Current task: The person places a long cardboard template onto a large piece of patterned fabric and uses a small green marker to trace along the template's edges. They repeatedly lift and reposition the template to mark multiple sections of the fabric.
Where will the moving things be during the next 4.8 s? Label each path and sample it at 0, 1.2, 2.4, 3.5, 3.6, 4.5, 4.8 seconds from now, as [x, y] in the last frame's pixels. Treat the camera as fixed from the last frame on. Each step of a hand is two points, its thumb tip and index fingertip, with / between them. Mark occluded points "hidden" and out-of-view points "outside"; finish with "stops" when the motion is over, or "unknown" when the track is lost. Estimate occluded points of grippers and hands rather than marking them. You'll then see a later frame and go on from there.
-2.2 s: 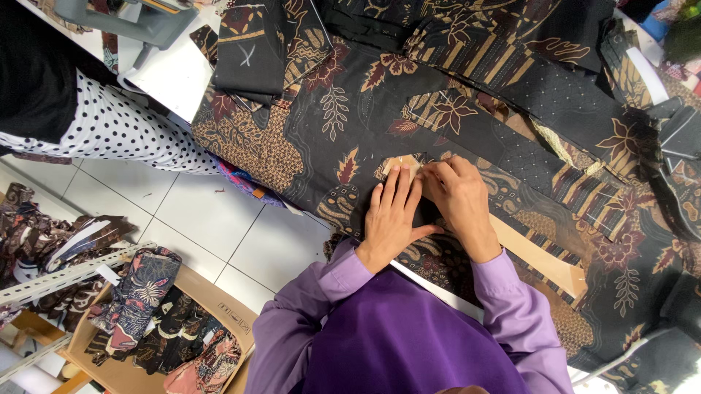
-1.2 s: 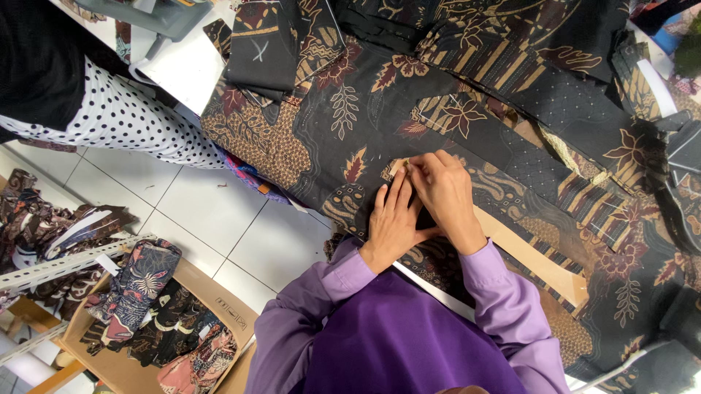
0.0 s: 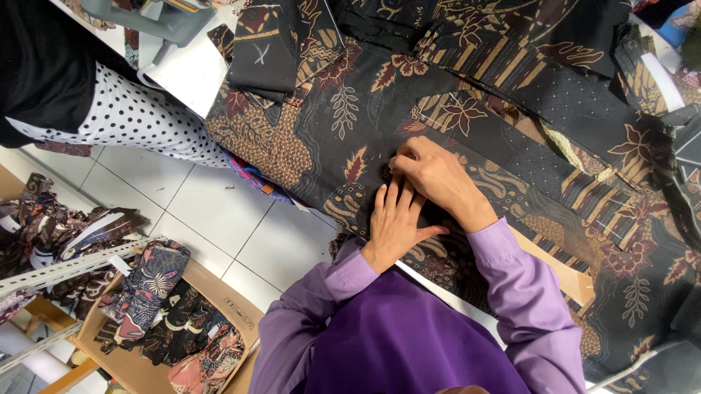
left hand: [446, 229]/[422, 183] [412, 197]/[423, 179] [406, 177]/[417, 176] [404, 177]/[415, 174] [403, 176]/[414, 175] [416, 180]/[425, 179] [415, 181]/[424, 181]
right hand: [405, 173]/[397, 162] [439, 175]/[440, 166] [410, 193]/[412, 185] [407, 192]/[410, 185] [416, 199]/[419, 192] [527, 289]/[537, 285] [556, 302]/[564, 300]

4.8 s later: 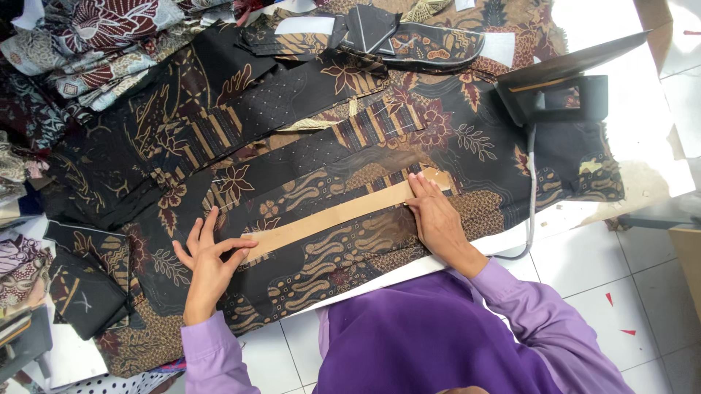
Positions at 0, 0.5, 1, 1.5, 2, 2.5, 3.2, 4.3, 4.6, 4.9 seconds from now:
left hand: [250, 252]/[254, 245] [248, 253]/[251, 246] [287, 240]/[289, 234] [400, 222]/[401, 197] [425, 229]/[413, 193] [425, 228]/[412, 193] [431, 227]/[419, 187] [437, 223]/[426, 185] [441, 223]/[427, 188] [438, 221]/[434, 183]
right hand: [411, 203]/[412, 197] [412, 201]/[413, 196] [410, 203]/[410, 198] [417, 200]/[415, 192] [411, 183]/[404, 173] [413, 185]/[403, 175] [440, 174]/[427, 165] [448, 183]/[437, 173] [462, 176]/[456, 166] [455, 184]/[455, 176]

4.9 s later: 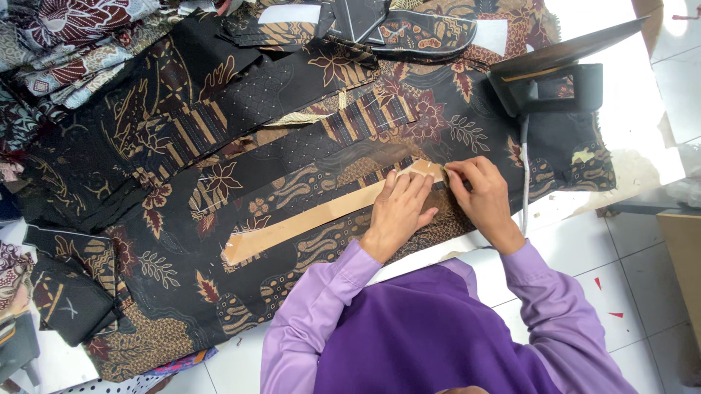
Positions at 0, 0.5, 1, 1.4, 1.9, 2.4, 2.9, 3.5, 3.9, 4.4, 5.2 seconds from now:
long tan cardboard template: [332, 208] [332, 208] [332, 208] [332, 208] [332, 208] [332, 208] [332, 208] [332, 208] [324, 213] [326, 221] [317, 236]
left hand: [434, 211]/[429, 172] [434, 209]/[428, 172] [421, 195]/[431, 172] [416, 183]/[432, 174] [403, 178]/[431, 174] [405, 177]/[431, 173] [397, 177]/[431, 175] [338, 207]/[351, 188] [256, 262]/[226, 237] [238, 274]/[238, 256] [227, 254]/[218, 251]
right hand: [450, 173]/[451, 165] [444, 171]/[444, 163] [445, 174]/[444, 166] [448, 186]/[448, 178] [428, 194]/[424, 185] [427, 195]/[422, 185] [457, 183]/[455, 175] [439, 175]/[438, 161] [418, 187]/[421, 155] [432, 172]/[429, 152] [416, 169]/[417, 163]

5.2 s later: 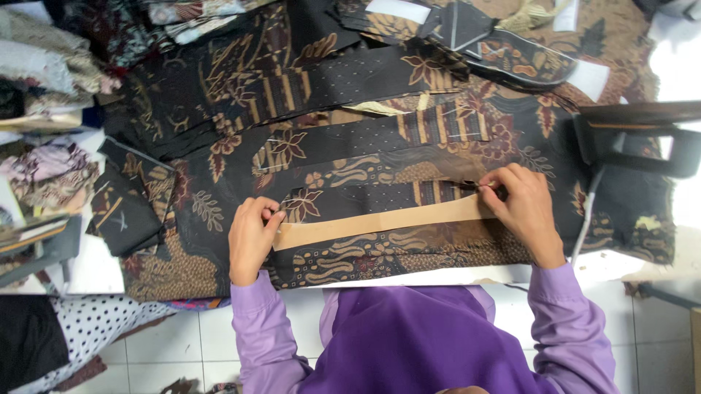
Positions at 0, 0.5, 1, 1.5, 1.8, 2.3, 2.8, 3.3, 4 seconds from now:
dark batik fabric strip: [379, 200] [365, 152] [371, 141] stops
dark batik fabric strip: [345, 83] [345, 83] [345, 83] [341, 81] [340, 84] [379, 175] [381, 196] [397, 199] [462, 226]
left hand: [281, 215]/[275, 211] [253, 171]/[250, 162] [240, 117]/[226, 105] [235, 120]/[229, 116] [233, 148]/[234, 142] [256, 201]/[255, 192] [277, 214]/[272, 200] [416, 248]/[403, 247] [387, 223]/[388, 203]
right hand: [483, 189]/[486, 184] [478, 139]/[487, 135] [474, 94]/[477, 95] [464, 71]/[477, 80] [444, 72]/[457, 62] [506, 154]/[505, 147] [505, 190]/[500, 183] [424, 246]/[416, 226] [564, 265]/[586, 233]

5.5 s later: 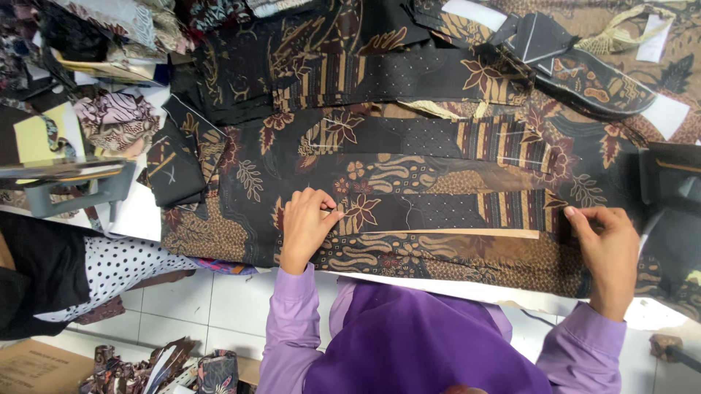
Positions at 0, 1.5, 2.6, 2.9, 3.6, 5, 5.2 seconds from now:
long tan cardboard template: [433, 231] [433, 231] [433, 231] [433, 231] [402, 227] [417, 263] [413, 261]
dark batik fabric strip: [444, 212] [430, 205] [434, 204] [435, 202] [430, 203] stops
left hand: [341, 215]/[330, 208] [329, 225]/[306, 202] [401, 208]/[396, 205] [378, 248]/[372, 246] [316, 236]/[304, 229] [337, 210]/[324, 204] [331, 214]/[319, 211]
right hand: [569, 213]/[579, 214] [517, 242]/[528, 235] [535, 222]/[546, 209] [536, 221]/[548, 207] [545, 218]/[570, 211] [542, 218]/[566, 211] [540, 220]/[563, 213]

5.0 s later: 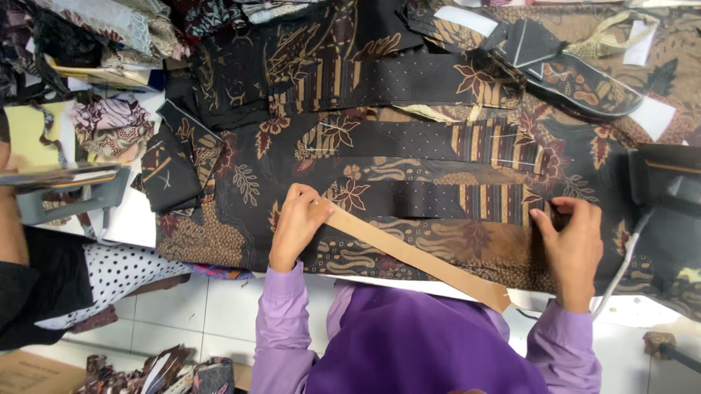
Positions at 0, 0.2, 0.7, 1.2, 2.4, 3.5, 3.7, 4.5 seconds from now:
long tan cardboard template: [411, 255] [407, 253] [394, 246] [394, 237] [415, 205] [426, 202] stops
left hand: [330, 205]/[318, 199] [325, 209]/[313, 207] [312, 208]/[303, 203] [307, 205]/[306, 204] [377, 237]/[336, 197] [386, 229]/[354, 191] stops
right hand: [536, 208]/[560, 200] [534, 210]/[556, 203] [539, 208]/[556, 201] [472, 277]/[485, 262] [519, 213]/[536, 204] [538, 212]/[573, 199] [538, 212]/[576, 199] [536, 207]/[570, 198]

